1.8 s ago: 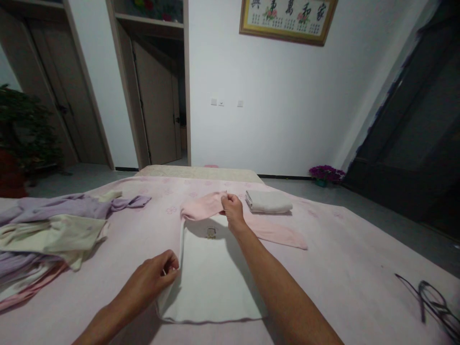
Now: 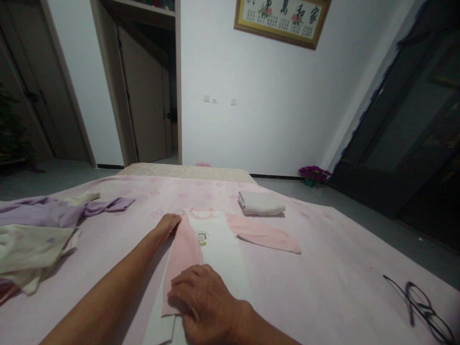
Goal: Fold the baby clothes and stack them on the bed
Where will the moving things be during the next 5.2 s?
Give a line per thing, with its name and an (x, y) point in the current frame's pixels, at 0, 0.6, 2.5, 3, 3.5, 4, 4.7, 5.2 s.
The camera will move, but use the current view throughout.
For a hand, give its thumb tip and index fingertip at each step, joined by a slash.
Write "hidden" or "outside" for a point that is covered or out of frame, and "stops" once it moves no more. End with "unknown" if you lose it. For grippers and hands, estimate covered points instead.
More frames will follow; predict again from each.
right hand: (183, 316)/(171, 304) (183, 309)/(173, 303) (193, 251)/(192, 235) (154, 322)/(157, 281) outside/(153, 308) (266, 238)/(261, 229) (277, 222)/(276, 223) (209, 195)/(208, 182)

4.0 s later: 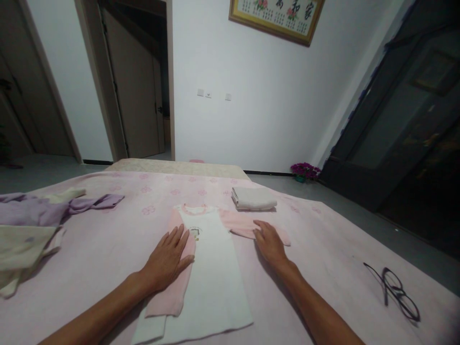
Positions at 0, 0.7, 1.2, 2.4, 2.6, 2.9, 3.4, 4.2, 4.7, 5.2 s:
white baby shirt with pink sleeves: (200, 261) (202, 252) (196, 256) (191, 258) (194, 258) (191, 256) (190, 256) (191, 253) (188, 251) (187, 259)
left hand: (192, 256)/(189, 234) (210, 278)/(221, 272) (238, 292)/(237, 294) (196, 241)/(199, 235) (199, 247)/(200, 239) (205, 266)/(197, 242) (199, 275)/(197, 257) (191, 276)/(196, 270) (203, 303)/(213, 271) (193, 311)/(208, 291)
right hand: (258, 232)/(254, 224) (269, 216)/(268, 218) (202, 190)/(201, 177) (215, 216)/(214, 210) (211, 204)/(211, 200) (207, 212)/(207, 204) unknown

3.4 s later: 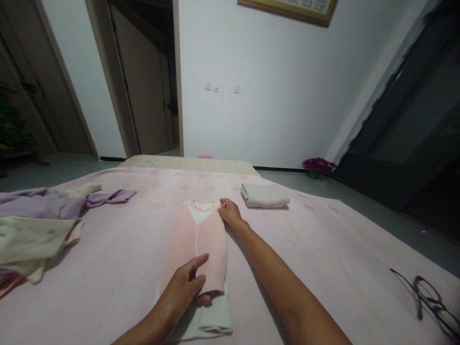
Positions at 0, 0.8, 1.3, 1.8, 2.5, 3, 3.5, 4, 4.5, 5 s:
white baby shirt with pink sleeves: (200, 253) (200, 250) (198, 248) (196, 257) (190, 264) stops
left hand: (208, 274)/(206, 255) (201, 275)/(205, 268) (213, 302)/(223, 270) (203, 310)/(218, 291) (162, 297)/(172, 293) (164, 310)/(166, 304) (163, 304)/(166, 301) (161, 296)/(174, 285) (152, 293)/(167, 282) (153, 291)/(169, 287)

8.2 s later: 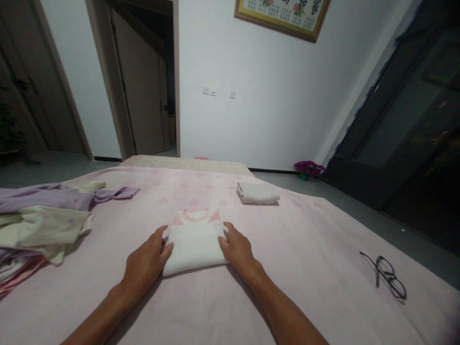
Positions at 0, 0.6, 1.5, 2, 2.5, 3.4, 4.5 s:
white baby shirt with pink sleeves: (195, 242) (196, 242) (195, 241) (195, 243) (194, 243) (197, 228) (200, 230)
left hand: (171, 242)/(170, 231) (189, 254)/(191, 234) (163, 269)/(182, 242) (164, 262)/(179, 240) (167, 254)/(176, 242) (179, 228)/(174, 219) (184, 246)/(193, 229)
right hand: (223, 237)/(223, 224) (206, 251)/(207, 231) (224, 260)/(210, 246) (218, 257)/(213, 251) (217, 259)/(211, 242) (217, 228)/(221, 215) (218, 244)/(218, 224)

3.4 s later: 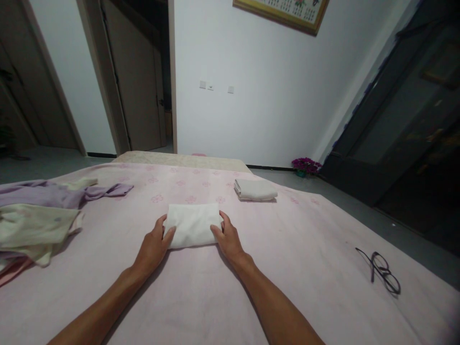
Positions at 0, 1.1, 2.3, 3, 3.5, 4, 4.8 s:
white baby shirt with pink sleeves: (193, 225) (196, 227) (203, 225) (258, 166) (258, 182) stops
left hand: (174, 226)/(169, 216) (179, 244)/(189, 227) (203, 252)/(208, 245) (190, 239)/(195, 235) (194, 240)/(198, 235) (194, 240)/(199, 237) (190, 240)/(198, 242)
right hand: (214, 226)/(218, 212) (215, 241)/(215, 221) (212, 225)/(211, 224) (258, 175)/(263, 171) (257, 185)/(262, 181) (260, 190)/(262, 185) (239, 190)/(237, 183)

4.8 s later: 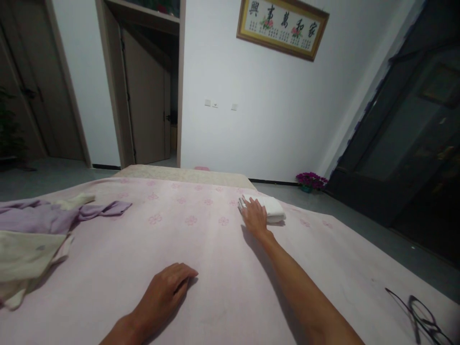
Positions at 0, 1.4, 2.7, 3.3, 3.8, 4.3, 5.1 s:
purple baby top: (43, 218) (18, 219) (170, 236) (207, 266) (201, 272) (207, 272) (179, 316)
left hand: (188, 278)/(197, 279) (52, 190)/(48, 194) (161, 210)/(163, 208) (185, 298)/(197, 282) (165, 237)/(168, 235) (176, 288)/(178, 264) (196, 266)/(205, 248)
right hand: (244, 212)/(242, 204) (220, 272)/(216, 257) (229, 262)/(224, 250) (232, 256)/(230, 250) (254, 247)/(254, 238) (230, 254)/(227, 244) (221, 282)/(214, 278)

